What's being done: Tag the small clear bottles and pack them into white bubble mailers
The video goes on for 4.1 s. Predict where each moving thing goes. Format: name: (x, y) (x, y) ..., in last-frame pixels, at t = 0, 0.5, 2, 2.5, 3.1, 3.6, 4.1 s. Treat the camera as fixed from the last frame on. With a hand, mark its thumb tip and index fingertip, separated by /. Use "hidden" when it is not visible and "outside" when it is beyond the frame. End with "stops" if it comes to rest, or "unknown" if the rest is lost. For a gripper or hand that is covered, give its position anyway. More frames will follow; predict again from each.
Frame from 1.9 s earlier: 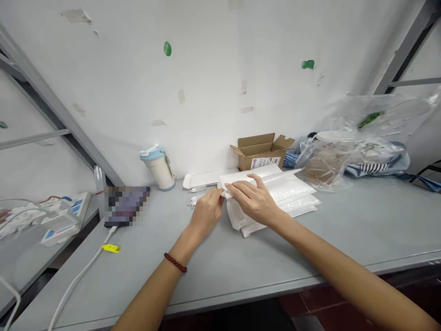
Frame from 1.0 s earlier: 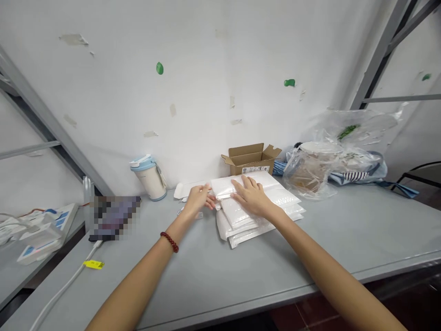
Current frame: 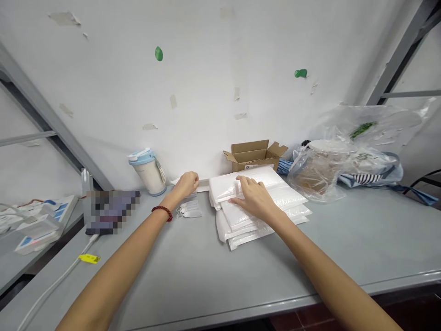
white bubble mailer: (200, 183) (196, 168) (233, 203) (239, 206) (237, 205) (234, 205) (238, 206)
left hand: (195, 183)/(199, 184) (173, 180)/(174, 180) (197, 195)/(196, 205) (174, 199)/(178, 195) (174, 194)/(177, 195) (199, 197)/(203, 186) (176, 207)/(180, 205)
right hand: (231, 197)/(237, 183) (229, 195)/(236, 184) (226, 208)/(218, 187) (226, 200)/(225, 185) stops

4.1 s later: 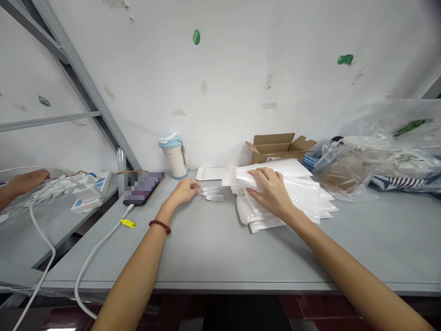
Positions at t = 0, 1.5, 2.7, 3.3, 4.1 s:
white bubble mailer: (273, 189) (271, 185) (268, 184) (272, 183) (294, 177)
left hand: (198, 190)/(201, 189) (229, 186)/(227, 186) (227, 174)/(223, 190) (233, 190)/(241, 180) (246, 188)/(245, 197)
right hand: (250, 186)/(248, 174) (248, 190)/(243, 180) (259, 189)/(240, 181) (260, 185)/(246, 185) (256, 178)/(252, 172)

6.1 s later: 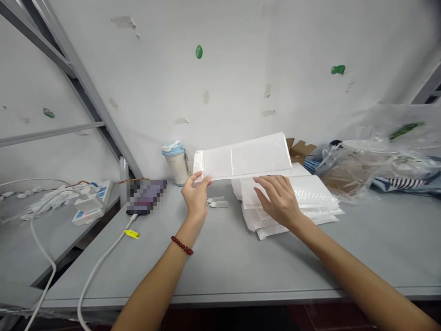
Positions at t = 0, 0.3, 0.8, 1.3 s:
white bubble mailer: (243, 158) (270, 192) (278, 195) (270, 191)
left hand: (211, 175)/(203, 172) (231, 185)/(228, 185) (240, 187)/(235, 184) (231, 184)/(228, 189)
right hand: (259, 189)/(251, 181) (246, 199)/(244, 181) (248, 206)/(246, 178) (253, 197)/(249, 180)

